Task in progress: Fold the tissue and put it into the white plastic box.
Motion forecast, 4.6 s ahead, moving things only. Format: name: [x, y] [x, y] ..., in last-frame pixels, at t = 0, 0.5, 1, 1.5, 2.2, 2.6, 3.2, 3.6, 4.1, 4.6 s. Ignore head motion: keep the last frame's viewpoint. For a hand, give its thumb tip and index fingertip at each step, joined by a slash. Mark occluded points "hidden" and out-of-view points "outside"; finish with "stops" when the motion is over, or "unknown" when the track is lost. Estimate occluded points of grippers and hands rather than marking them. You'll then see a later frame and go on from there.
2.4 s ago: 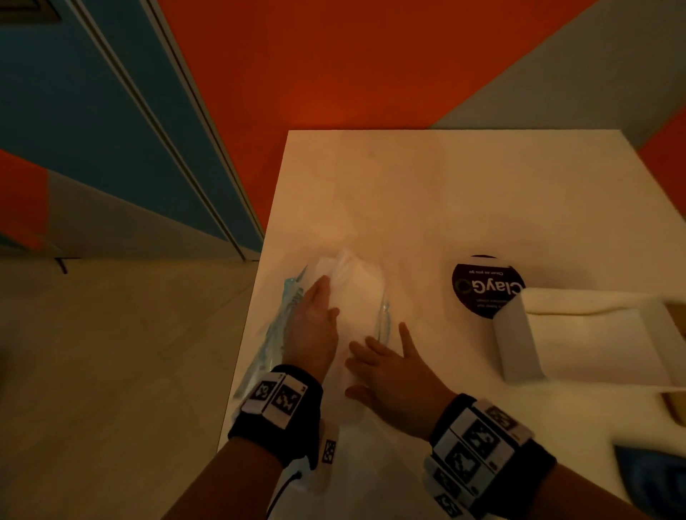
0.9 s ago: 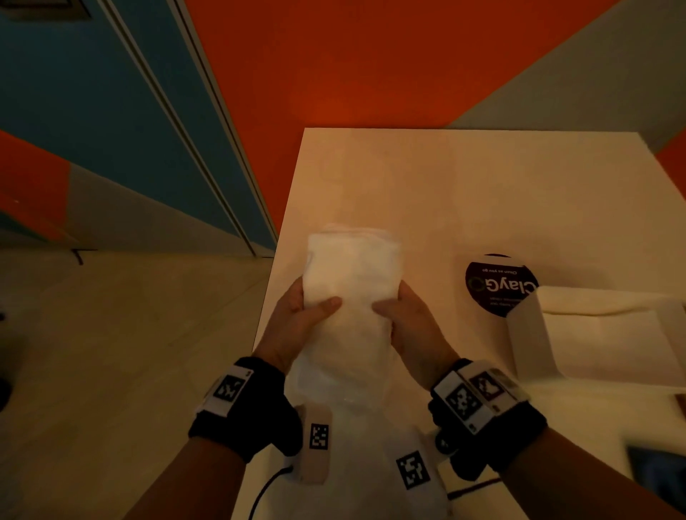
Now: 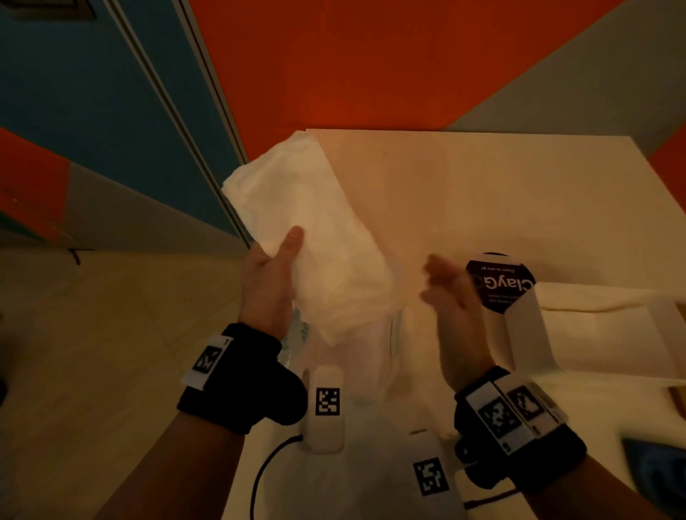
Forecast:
white folded tissue: [313, 236] [313, 249] [347, 247] [371, 291] [573, 318] [601, 330] [577, 339] [580, 335] [575, 338] [584, 336]
left hand: [301, 226]/[301, 213] [296, 234]/[296, 228] [335, 239]/[342, 233] [305, 255]/[316, 246] [528, 296]/[512, 254] [567, 321]/[581, 278] [557, 334]/[560, 305] [591, 364]/[597, 344] [578, 363]/[542, 327] [595, 346]/[563, 324]
right hand: [416, 283]/[422, 255] [350, 362]/[344, 344] [390, 302]/[384, 271] [447, 304]/[445, 273] [671, 326]/[663, 294] [680, 324]/[673, 291] [642, 331]/[619, 277] [642, 351]/[616, 351] [647, 350]/[619, 342] outside/[675, 367]

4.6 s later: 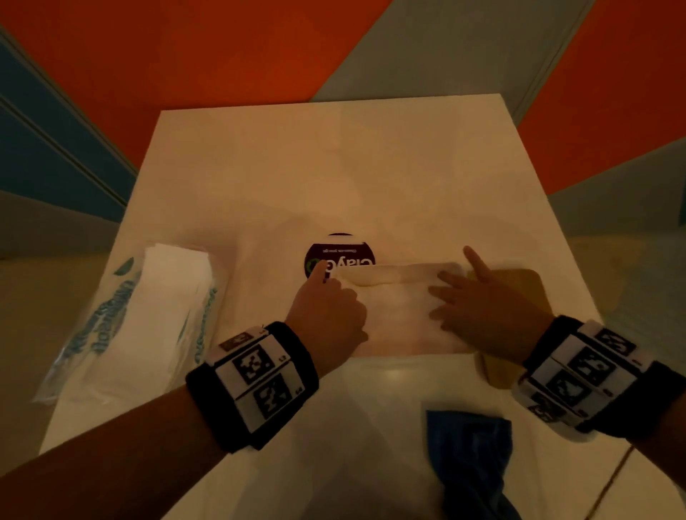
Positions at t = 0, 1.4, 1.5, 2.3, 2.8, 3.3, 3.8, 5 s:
white folded tissue: [400, 313] [427, 313] [427, 313] [427, 313] [427, 313] [427, 313] [427, 313] hidden
white folded tissue: hidden [143, 309] [142, 315] [104, 316] [30, 271] outside [163, 334] [403, 315]
left hand: [370, 330]/[357, 307] [156, 313]/[150, 303] [149, 302]/[151, 286] [112, 285]/[124, 283] [78, 269]/[91, 241] outside/[52, 257] [132, 309]/[150, 280] [373, 326]/[357, 288]
right hand: [482, 349]/[466, 338] [144, 379]/[157, 354] [141, 378]/[154, 353] [148, 294]/[166, 265] [53, 345]/[118, 290] [81, 363]/[113, 322] [252, 338]/[241, 309] [465, 353]/[452, 325]

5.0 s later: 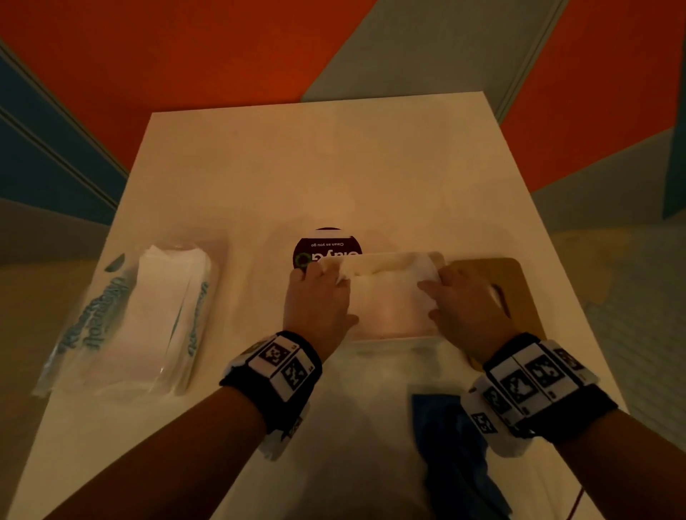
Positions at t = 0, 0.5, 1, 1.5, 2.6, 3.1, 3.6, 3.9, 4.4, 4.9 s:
white folded tissue: [388, 300] [403, 298] [388, 300] [352, 305] stops
white folded tissue: hidden hidden hidden hidden [169, 302] [169, 304] [172, 304] [113, 300] [117, 309] [54, 267]
left hand: [361, 313]/[345, 277] [381, 324]/[397, 311] [364, 320]/[370, 299] [226, 263]/[227, 244] [144, 328]/[143, 307] [155, 314]/[149, 302] [152, 293]/[152, 281] [96, 289]/[106, 265] [100, 290]/[109, 261] [50, 269]/[94, 243]
right hand: [450, 337]/[436, 310] [461, 339]/[451, 342] [426, 304]/[412, 298] [347, 307]/[328, 289] [140, 382]/[157, 355] [143, 381]/[156, 350] [135, 364]/[146, 338] [131, 298]/[193, 263] [113, 319]/[123, 289] [63, 344]/[98, 303]

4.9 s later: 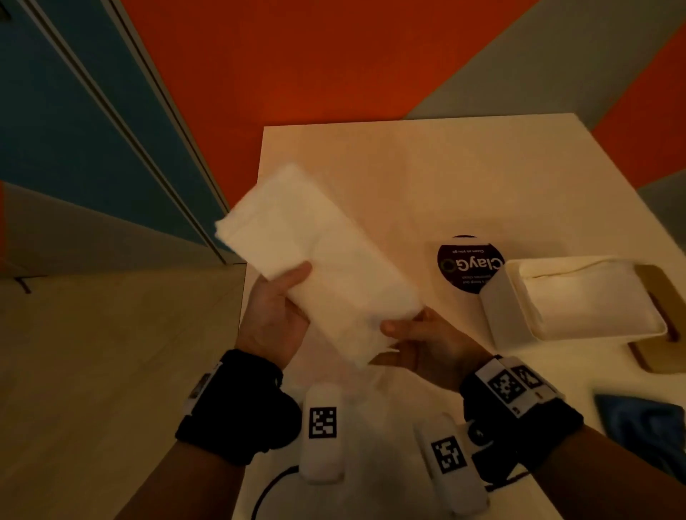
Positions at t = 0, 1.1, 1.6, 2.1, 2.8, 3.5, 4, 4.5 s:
white folded tissue: [318, 263] [579, 294] [578, 302] [582, 296] [577, 297] [599, 297] [599, 296] [596, 290]
left hand: [315, 264]/[317, 242] [537, 272]/[535, 240] [536, 293]/[545, 255] [564, 308]/[561, 280] [574, 332]/[572, 300] [580, 278]/[578, 269] [598, 306]/[588, 292] [607, 309]/[595, 299]
right hand: [375, 333]/[361, 297] [638, 289]/[621, 272] [612, 302]/[608, 243] [621, 297]/[624, 276] [606, 286]/[617, 282] [649, 274]/[620, 286] [618, 298]/[626, 284] [616, 266]/[621, 260]

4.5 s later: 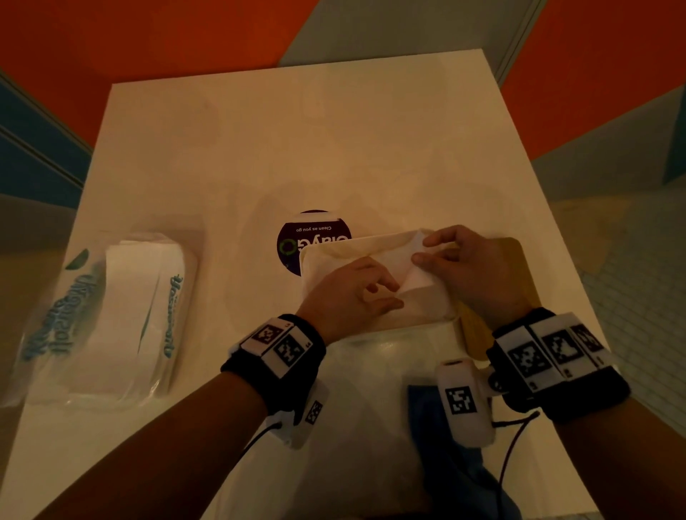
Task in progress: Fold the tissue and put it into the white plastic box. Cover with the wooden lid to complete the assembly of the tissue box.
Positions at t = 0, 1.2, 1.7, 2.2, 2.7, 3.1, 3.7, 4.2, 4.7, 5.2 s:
white folded tissue: [394, 279] [391, 280] [410, 269] [397, 261] [356, 280] [353, 286] [352, 288] [354, 291] [353, 295] [357, 291]
wooden lid with slot: [502, 295] [503, 287] [427, 265] [415, 266] [380, 277] [379, 278] [376, 281] [377, 284] [374, 289] [377, 284]
left hand: [402, 300]/[398, 288] [386, 290]/[382, 293] [371, 303]/[381, 306] [353, 272]/[377, 283] [307, 265]/[306, 243] [315, 278]/[293, 251] [311, 284]/[303, 252] [348, 314]/[362, 232] [344, 280]/[356, 232] [325, 268]/[330, 229]
right hand: [413, 251]/[422, 243] [463, 301]/[492, 266] [441, 317]/[400, 278] [425, 317]/[390, 261] [376, 327]/[342, 276] [377, 335]/[339, 281] [378, 338]/[335, 281] [373, 338]/[336, 285] [371, 341]/[334, 287] [377, 336]/[339, 285]

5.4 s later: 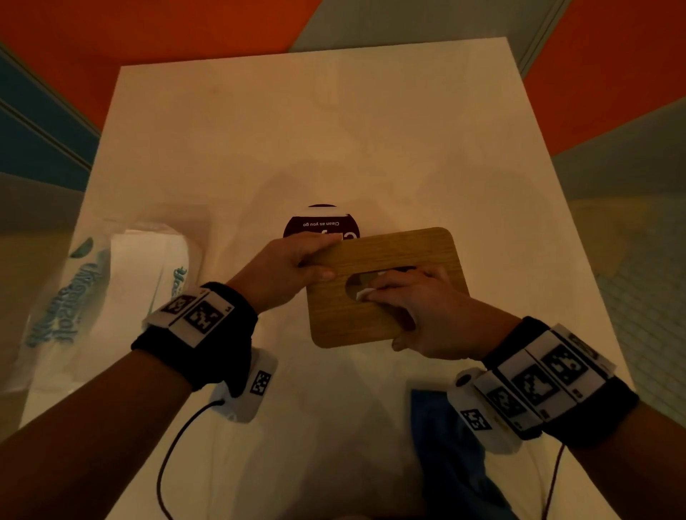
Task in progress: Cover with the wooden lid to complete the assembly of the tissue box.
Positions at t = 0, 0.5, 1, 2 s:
white folded tissue: [363, 293] [365, 296] [363, 290] [389, 266]
left hand: [329, 269]/[338, 230] [348, 325]/[344, 246] [346, 334]/[339, 244] [346, 340]/[340, 247]
right hand: [381, 340]/[346, 287] [386, 345]/[352, 290] [371, 335]/[351, 286] [396, 234]/[385, 218]

